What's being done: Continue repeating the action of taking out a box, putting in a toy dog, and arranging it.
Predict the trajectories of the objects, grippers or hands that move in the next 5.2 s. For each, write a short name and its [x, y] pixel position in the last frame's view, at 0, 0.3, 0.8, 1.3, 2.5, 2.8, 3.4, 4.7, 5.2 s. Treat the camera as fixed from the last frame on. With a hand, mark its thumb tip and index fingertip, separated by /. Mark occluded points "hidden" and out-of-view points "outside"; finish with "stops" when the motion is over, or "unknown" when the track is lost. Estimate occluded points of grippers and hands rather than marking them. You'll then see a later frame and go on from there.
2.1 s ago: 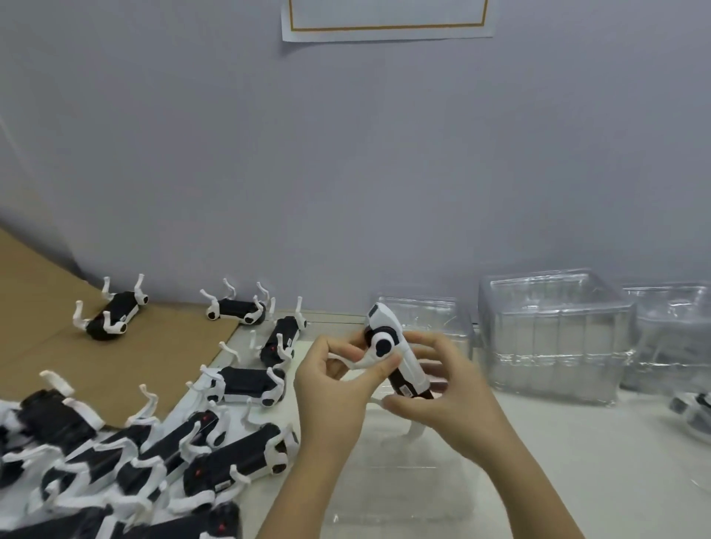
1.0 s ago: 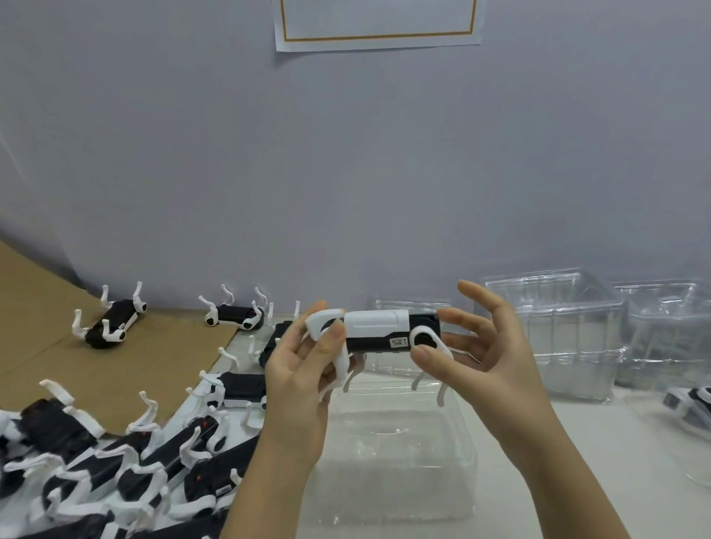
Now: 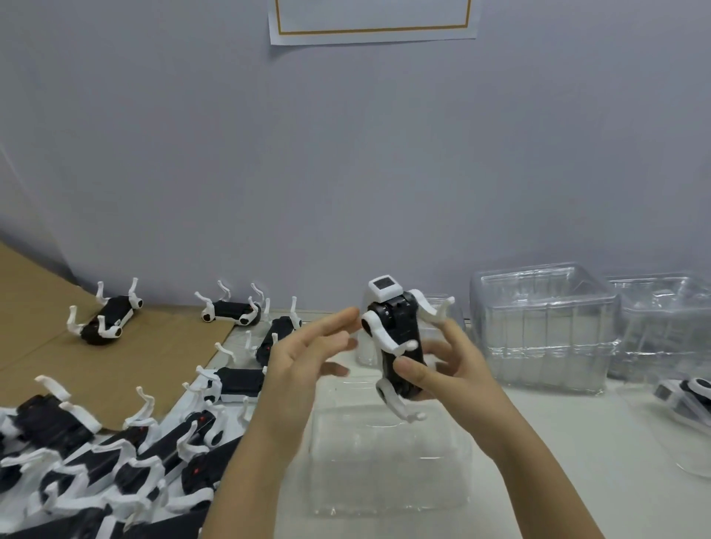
black and white toy robot dog: [398, 337] [399, 358] [396, 402] [401, 419] [427, 368] [409, 380] [403, 358] hidden hidden
clear plastic tray: [389, 447] [389, 447] [402, 452] [402, 442] [423, 371] [415, 383] [403, 368] hidden hidden
left hand: [343, 340]/[360, 311] [377, 407]/[340, 344] [390, 454]/[335, 375] [389, 429]/[324, 350] [340, 351]/[357, 313] [412, 392]/[399, 357] [389, 381]/[378, 338] unknown
right hand: [392, 359]/[406, 314] [397, 378]/[396, 330] [408, 401]/[385, 369] [428, 366]/[432, 324] [455, 375]/[462, 356] [421, 388]/[382, 398] [427, 375]/[389, 383] unknown

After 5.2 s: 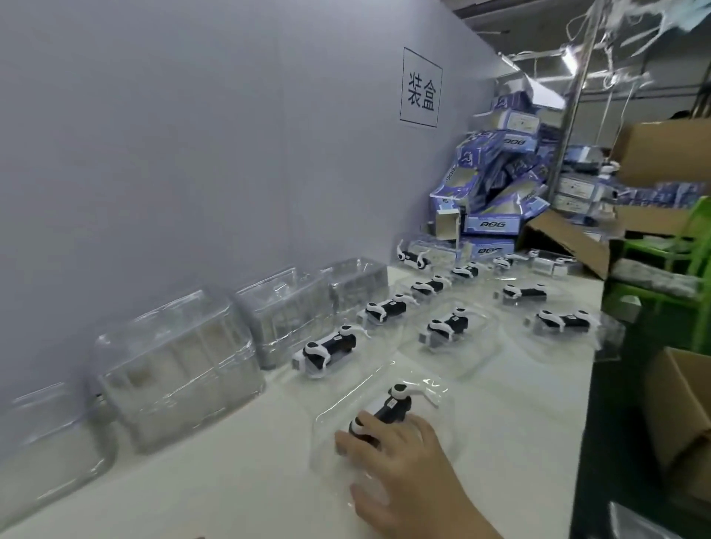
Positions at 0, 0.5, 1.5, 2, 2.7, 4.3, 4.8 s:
short stack of clear plastic trays: [47, 456] [47, 456] outside outside outside outside outside

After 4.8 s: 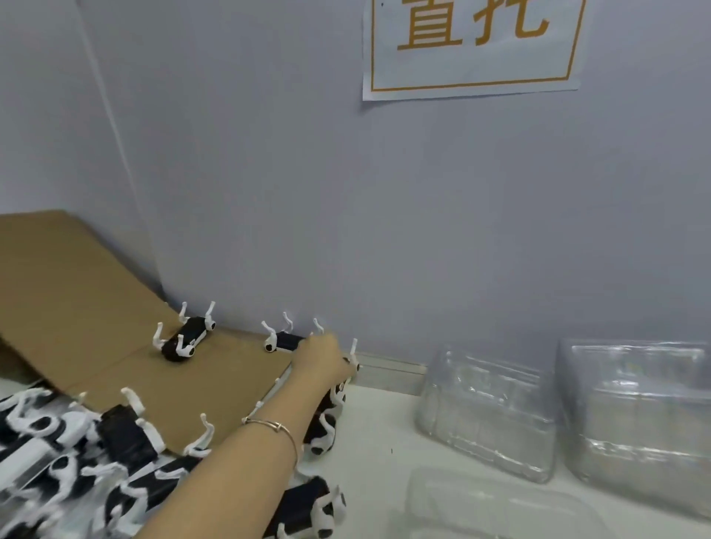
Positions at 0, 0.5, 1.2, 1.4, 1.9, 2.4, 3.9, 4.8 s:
black and white toy robot dog: hidden hidden [542, 397] [551, 401] [489, 410] [466, 380] outside outside

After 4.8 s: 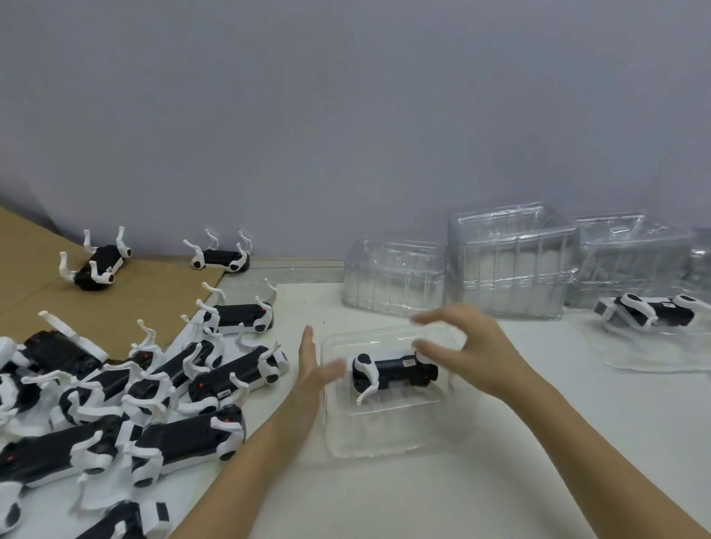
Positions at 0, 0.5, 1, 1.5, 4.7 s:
black and white toy robot dog: [394, 371] [391, 320] [401, 296] [378, 306] outside
clear plastic tray: [397, 391] [391, 326] [396, 302] [394, 316] outside
left hand: [355, 357]/[311, 319] [366, 311]/[325, 275] [298, 259]/[306, 237] [385, 330]/[376, 294] [440, 404]/[448, 392]
right hand: [414, 337]/[409, 318] [410, 306]/[439, 265] [428, 299]/[410, 292] unknown

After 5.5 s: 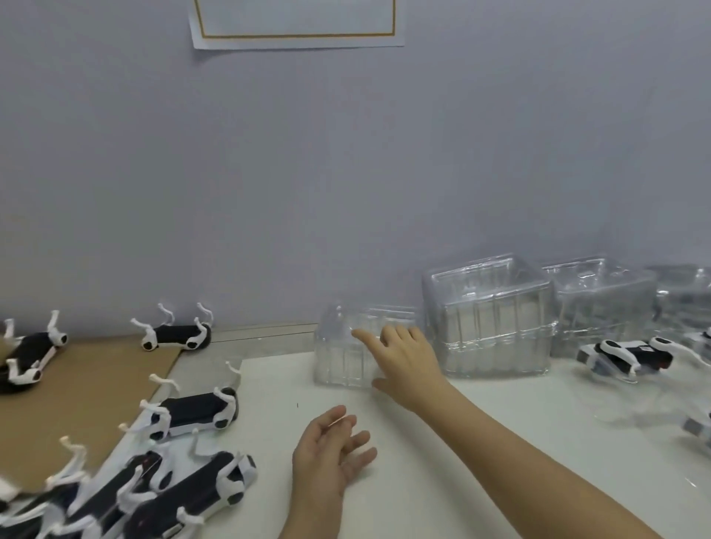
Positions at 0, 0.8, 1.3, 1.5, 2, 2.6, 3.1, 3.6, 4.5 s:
clear plastic tray: hidden hidden hidden hidden [404, 309] [421, 295] [450, 282] [376, 320] [367, 435]
short stack of clear plastic trays: [367, 347] [356, 352] [359, 352] [356, 350] [354, 347] [356, 341] [350, 337] [342, 332] [342, 332]
left hand: [347, 425]/[347, 413] [351, 369]/[354, 361] [350, 360]/[348, 362] [351, 366]/[345, 360] [352, 366]/[346, 360] [341, 354]/[342, 348] [352, 354]/[359, 372] [358, 328]/[361, 323] unknown
right hand: [371, 376]/[353, 327] [370, 363]/[382, 312] [374, 355]/[381, 312] [373, 353]/[379, 308] [410, 338]/[425, 283] [405, 362]/[451, 264] [422, 339]/[489, 259] [377, 357]/[410, 292] [364, 325]/[342, 321]

